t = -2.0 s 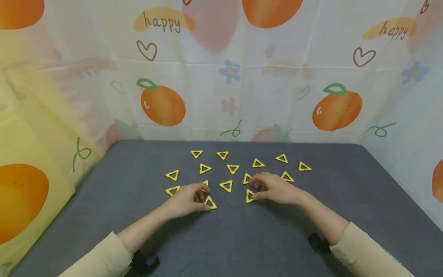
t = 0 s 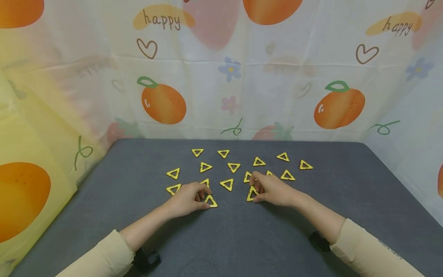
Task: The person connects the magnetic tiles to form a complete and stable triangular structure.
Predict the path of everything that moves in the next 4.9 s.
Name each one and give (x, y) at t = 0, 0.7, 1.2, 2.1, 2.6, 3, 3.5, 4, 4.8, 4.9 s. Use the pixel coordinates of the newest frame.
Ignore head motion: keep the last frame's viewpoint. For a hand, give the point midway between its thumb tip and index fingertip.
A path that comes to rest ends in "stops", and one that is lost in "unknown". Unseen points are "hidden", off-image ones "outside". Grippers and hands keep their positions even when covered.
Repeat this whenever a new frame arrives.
yellow and red triangular magnetic tile: (253, 195) (243, 204) (237, 215) stops
yellow and red triangular magnetic tile: (210, 202) (210, 202) (210, 202) (210, 202) (210, 202) (210, 202) (209, 202) (209, 200) (223, 209) (224, 209)
left hand: (207, 200) (207, 200) (208, 200) (207, 200) (207, 200) (206, 200) (206, 200) (206, 197) (222, 207) (223, 208)
right hand: (247, 193) (237, 200) (231, 211) (229, 213) (229, 213) (231, 214) stops

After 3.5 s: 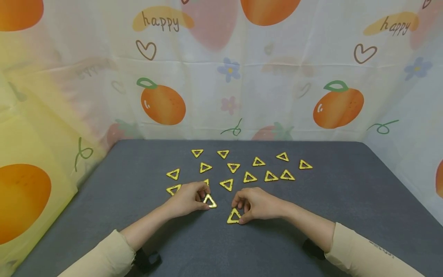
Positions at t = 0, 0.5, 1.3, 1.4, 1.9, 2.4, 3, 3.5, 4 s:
yellow and red triangular magnetic tile: (209, 202) (208, 200) (223, 209) (223, 209) (225, 210) (226, 211) stops
left hand: (206, 200) (206, 197) (222, 208) (222, 208) (224, 210) (224, 213) stops

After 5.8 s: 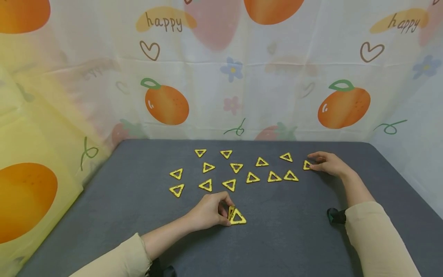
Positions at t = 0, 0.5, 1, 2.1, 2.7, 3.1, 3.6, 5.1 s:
yellow and red triangular magnetic tile: (308, 165) (308, 165) (311, 165) (296, 157) (268, 170) (252, 188) (245, 203) (241, 212)
right hand: (304, 161) (301, 164) (307, 164) (291, 156) (265, 170) (250, 186) (241, 203) (238, 212)

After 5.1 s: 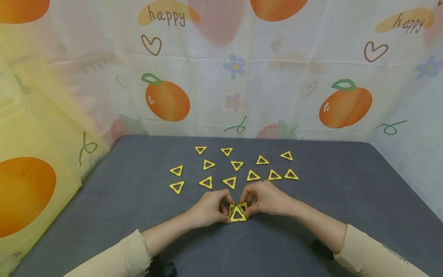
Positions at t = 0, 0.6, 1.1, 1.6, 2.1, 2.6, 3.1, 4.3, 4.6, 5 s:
right hand: (239, 210) (237, 212) (236, 212) (235, 212) (236, 212) (239, 202) (256, 174) (283, 171) stops

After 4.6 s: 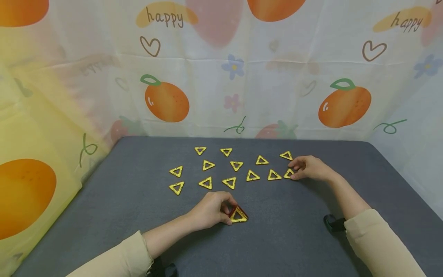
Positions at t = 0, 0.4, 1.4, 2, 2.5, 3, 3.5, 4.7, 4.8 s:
yellow and red triangular magnetic tile: (290, 175) (290, 175) (292, 171) (283, 167) (269, 175) (257, 184) (249, 196) (239, 215) (239, 215)
right hand: (284, 171) (284, 172) (287, 169) (278, 167) (265, 174) (254, 184) (245, 194) (235, 212) (235, 212)

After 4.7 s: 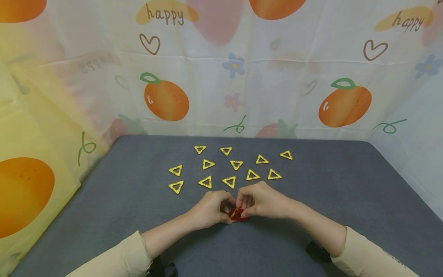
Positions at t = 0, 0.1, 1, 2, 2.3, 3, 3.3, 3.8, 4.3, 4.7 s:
yellow and red triangular magnetic tile: (238, 218) (238, 218) (238, 218) (237, 220) (237, 220) (244, 209) (259, 193) (286, 175) (307, 170) (314, 172)
yellow and red triangular magnetic tile: (233, 212) (233, 212) (233, 211) (235, 212) (235, 212) (242, 202) (255, 187) (283, 170) (303, 165) (310, 166)
yellow and red triangular magnetic tile: (242, 212) (242, 212) (242, 212) (240, 211) (240, 211) (247, 200) (261, 185) (289, 168) (309, 164) (316, 165)
yellow and red triangular magnetic tile: (239, 215) (239, 215) (239, 215) (238, 216) (238, 216) (245, 205) (259, 189) (287, 172) (308, 167) (314, 169)
left hand: (230, 214) (230, 214) (228, 214) (232, 213) (233, 213) (239, 203) (250, 190) (277, 173) (300, 171) (307, 176)
right hand: (235, 212) (235, 212) (239, 212) (239, 216) (239, 217) (245, 206) (257, 190) (285, 172) (306, 167) (311, 168)

